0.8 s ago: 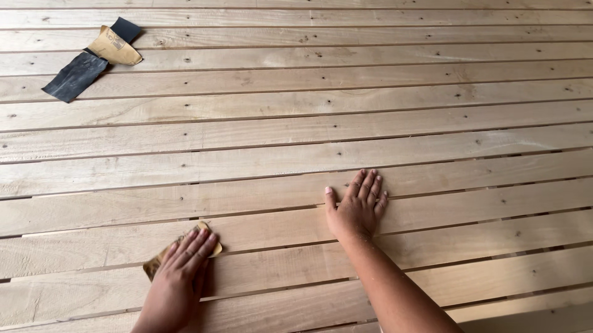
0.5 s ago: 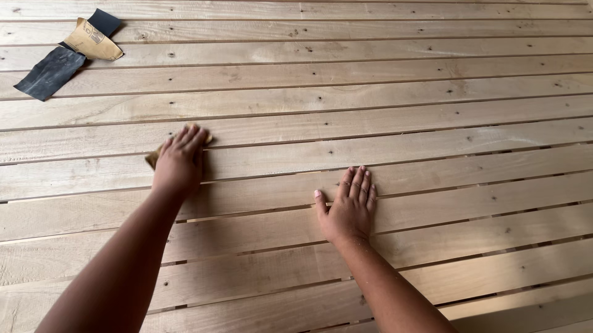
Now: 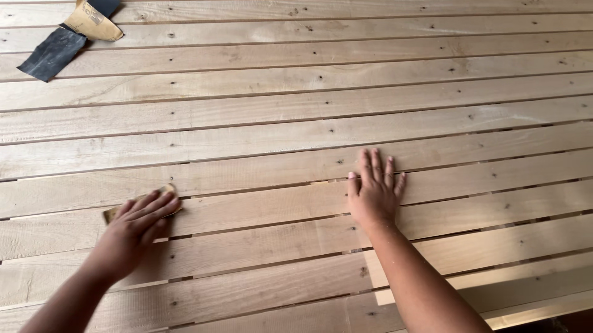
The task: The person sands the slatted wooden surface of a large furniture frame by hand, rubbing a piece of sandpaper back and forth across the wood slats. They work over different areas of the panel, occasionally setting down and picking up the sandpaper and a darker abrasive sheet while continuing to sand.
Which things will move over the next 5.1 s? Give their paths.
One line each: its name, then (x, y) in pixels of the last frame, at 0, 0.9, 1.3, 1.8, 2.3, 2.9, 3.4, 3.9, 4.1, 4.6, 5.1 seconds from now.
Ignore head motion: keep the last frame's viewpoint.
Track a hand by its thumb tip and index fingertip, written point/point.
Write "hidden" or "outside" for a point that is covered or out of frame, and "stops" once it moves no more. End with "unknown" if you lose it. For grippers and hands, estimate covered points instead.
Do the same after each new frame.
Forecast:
folded tan sandpaper: (141, 209) (196, 181) (288, 170) (201, 181) (187, 195) (199, 195) (264, 181) (246, 185) (205, 192) (323, 175) (241, 185)
left hand: (171, 220)/(184, 197) (209, 205)/(228, 191) (302, 196)/(315, 186) (214, 200)/(231, 186) (195, 202)/(186, 172) (209, 194)/(208, 189) (274, 186)/(268, 184) (260, 186)/(254, 182) (215, 192)/(212, 187) (326, 180)/(324, 172) (252, 188)/(246, 180)

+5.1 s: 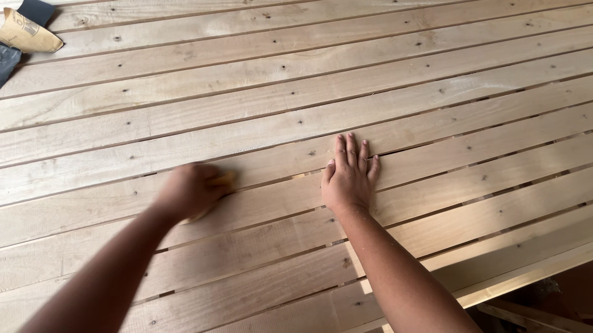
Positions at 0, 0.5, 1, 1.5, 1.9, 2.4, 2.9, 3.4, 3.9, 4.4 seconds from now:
folded tan sandpaper: (216, 188) (242, 174) (254, 172) (206, 183) (241, 176) (221, 181) (261, 174) (194, 174) (280, 153) (193, 161)
left hand: (228, 189)/(221, 181) (244, 188)/(243, 144) (258, 178)/(255, 127) (207, 198)/(196, 141) (247, 187)/(232, 129) (227, 196)/(207, 140) (268, 185)/(250, 134) (201, 181)/(180, 140) (287, 156)/(275, 120) (199, 164)/(183, 129)

